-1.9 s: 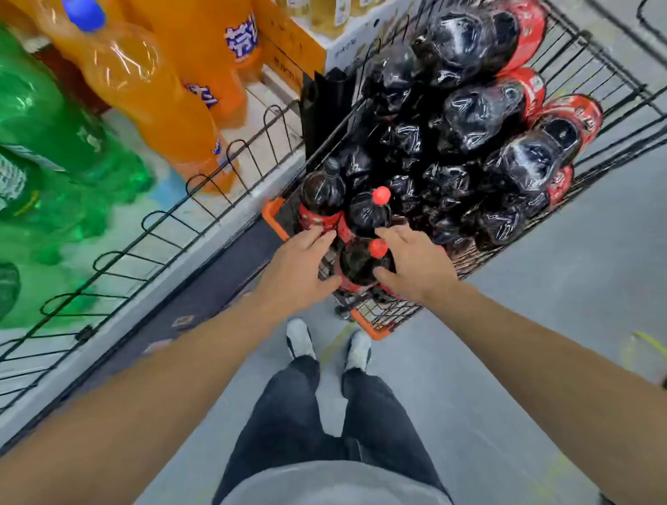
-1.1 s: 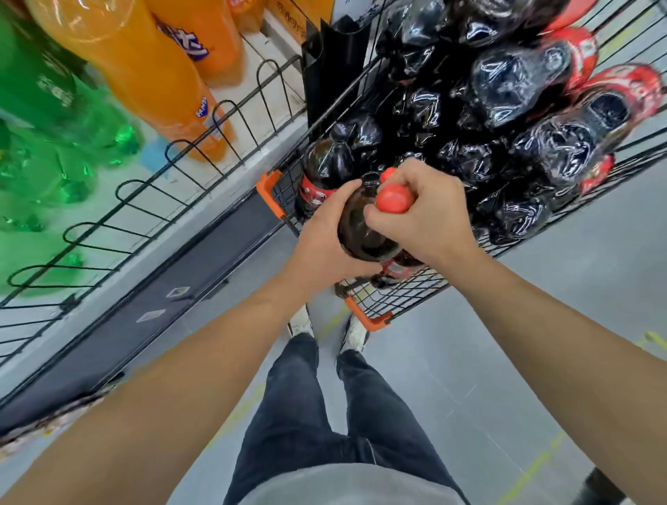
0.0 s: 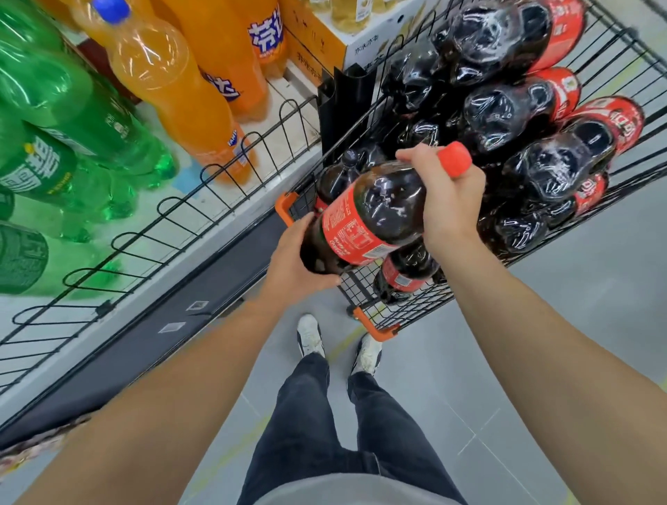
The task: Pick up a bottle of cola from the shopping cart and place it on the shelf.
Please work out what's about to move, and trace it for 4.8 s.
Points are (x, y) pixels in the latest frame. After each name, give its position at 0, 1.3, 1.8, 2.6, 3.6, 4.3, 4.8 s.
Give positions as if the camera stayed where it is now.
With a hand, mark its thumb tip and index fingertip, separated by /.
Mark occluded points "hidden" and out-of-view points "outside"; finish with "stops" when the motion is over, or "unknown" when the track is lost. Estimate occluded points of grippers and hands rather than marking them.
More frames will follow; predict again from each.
cola bottle with red cap: (373, 213) (353, 195) (70, 367) outside outside outside outside
left hand: (342, 280)/(317, 217) (332, 279)/(292, 232) (192, 378)/(103, 342) outside outside outside outside
right hand: (409, 151)/(400, 160) (334, 174)/(387, 116) (11, 328)/(92, 159) outside outside outside outside

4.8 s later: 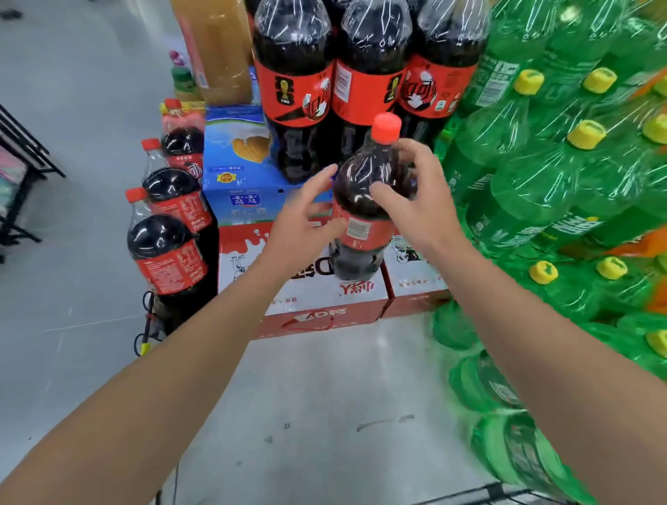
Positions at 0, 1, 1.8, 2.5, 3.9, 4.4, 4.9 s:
cola bottle with red cap: (368, 203) (411, 176) (425, 161) (434, 175) outside hidden hidden
left hand: (341, 223)/(333, 172) (402, 174)/(383, 133) (420, 154)/(392, 117) (408, 185)/(393, 140) outside outside outside
right hand: (373, 189)/(388, 150) (415, 189)/(430, 135) (427, 172)/(448, 121) (439, 195)/(467, 149) outside outside outside

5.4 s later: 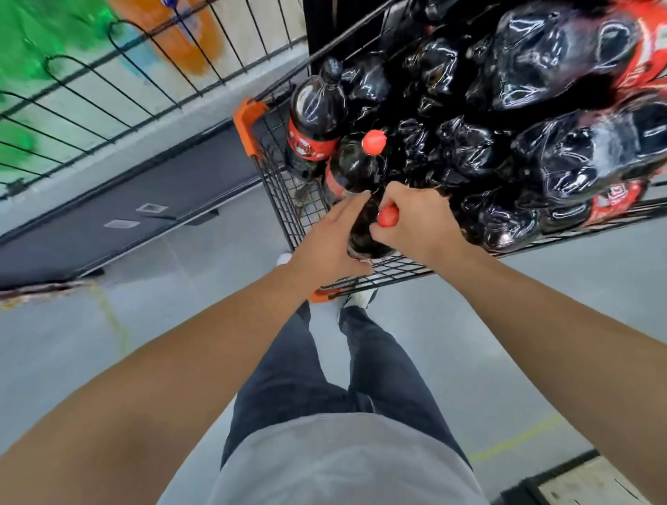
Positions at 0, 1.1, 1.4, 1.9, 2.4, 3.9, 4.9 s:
cola bottle with red cap: (370, 231) (384, 123) (410, 106) (395, 109) (258, 155) outside outside
left hand: (368, 271)/(364, 194) (318, 227)/(287, 140) (335, 209)/(282, 113) (324, 215)/(295, 148) (246, 281)/(177, 209) outside outside
right hand: (376, 227)/(386, 216) outside/(448, 22) outside/(513, 10) (463, 7)/outside (218, 64)/(292, 12) unknown

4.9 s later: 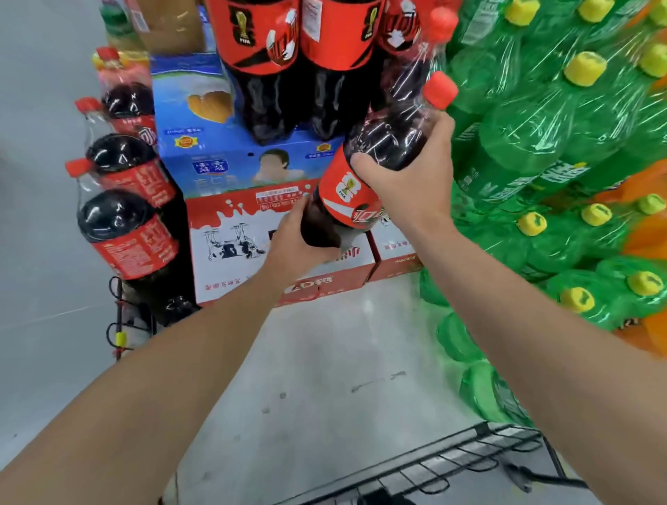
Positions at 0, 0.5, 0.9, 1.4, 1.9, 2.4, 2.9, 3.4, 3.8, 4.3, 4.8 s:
cola bottle with red cap: (370, 172) (321, 174) (321, 174) (329, 149) (329, 131) (330, 128) (324, 146) stops
left hand: (341, 257)/(318, 202) (295, 239)/(281, 197) (318, 185)/(286, 113) (326, 154)/(301, 80) (324, 136)/(298, 65) (324, 142)/(296, 70) (320, 168)/(301, 92) (354, 311)/(345, 247) outside/(486, 432) outside outside
right hand: (357, 154)/(409, 120) (279, 180)/(327, 116) (333, 188)/(339, 110) (343, 163)/(361, 77) (345, 139)/(358, 56) (353, 133)/(363, 55) (355, 178)/(369, 87) (414, 319)/(427, 247) outside/(573, 464) outside outside

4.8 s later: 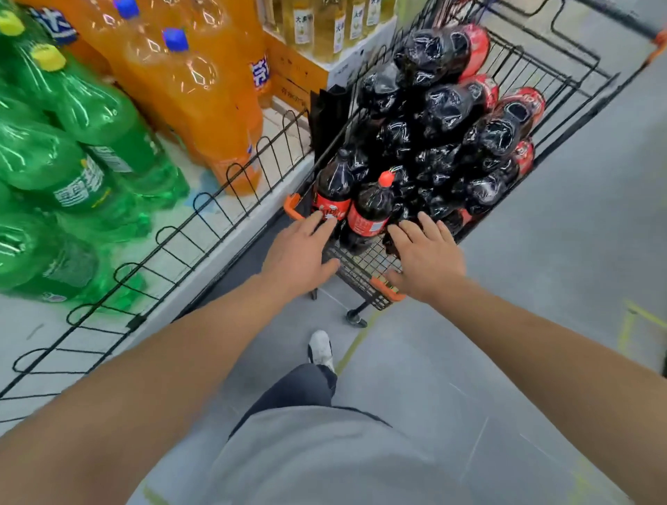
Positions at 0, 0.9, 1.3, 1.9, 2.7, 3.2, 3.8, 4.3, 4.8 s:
cola bottle with red cap: (369, 213) (369, 204) (376, 197) (383, 136) (398, 116) (364, 121) (300, 217) (137, 442) outside
left hand: (338, 258)/(331, 213) (369, 221)/(353, 196) (392, 220)/(356, 180) (412, 158)/(364, 120) (388, 196)/(334, 159) (351, 197)/(301, 157) (315, 311)/(246, 273) outside outside
right hand: (382, 266)/(392, 218) (377, 190)/(378, 181) (379, 177)/(383, 169) (373, 110)/(375, 101) (435, 34)/(422, 65) (377, 77)/(388, 65) (299, 177)/(308, 139) outside/(101, 370) outside

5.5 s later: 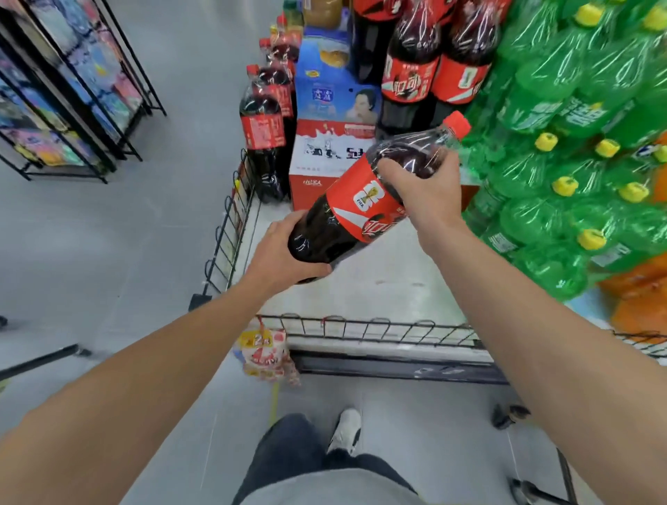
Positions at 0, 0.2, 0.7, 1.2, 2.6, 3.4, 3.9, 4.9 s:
cola bottle with red cap: (369, 198) (365, 138) (362, 62) (351, 49) (336, 26) (347, 21) (341, 19) (401, 122)
left hand: (328, 267)/(310, 212) (330, 225)/(319, 175) (340, 159)/(338, 125) (346, 153)/(344, 121) (341, 61)/(333, 18) (359, 53)/(349, 14) (347, 57)/(344, 26) (433, 372)/(438, 317)
right hand: (377, 162)/(416, 151) (375, 118)/(415, 114) (375, 68)/(413, 66) (353, 55)/(396, 42) (357, 71)/(371, 18) (379, 57)/(386, 10) (367, 74)/(380, 39) (491, 392)/(513, 337)

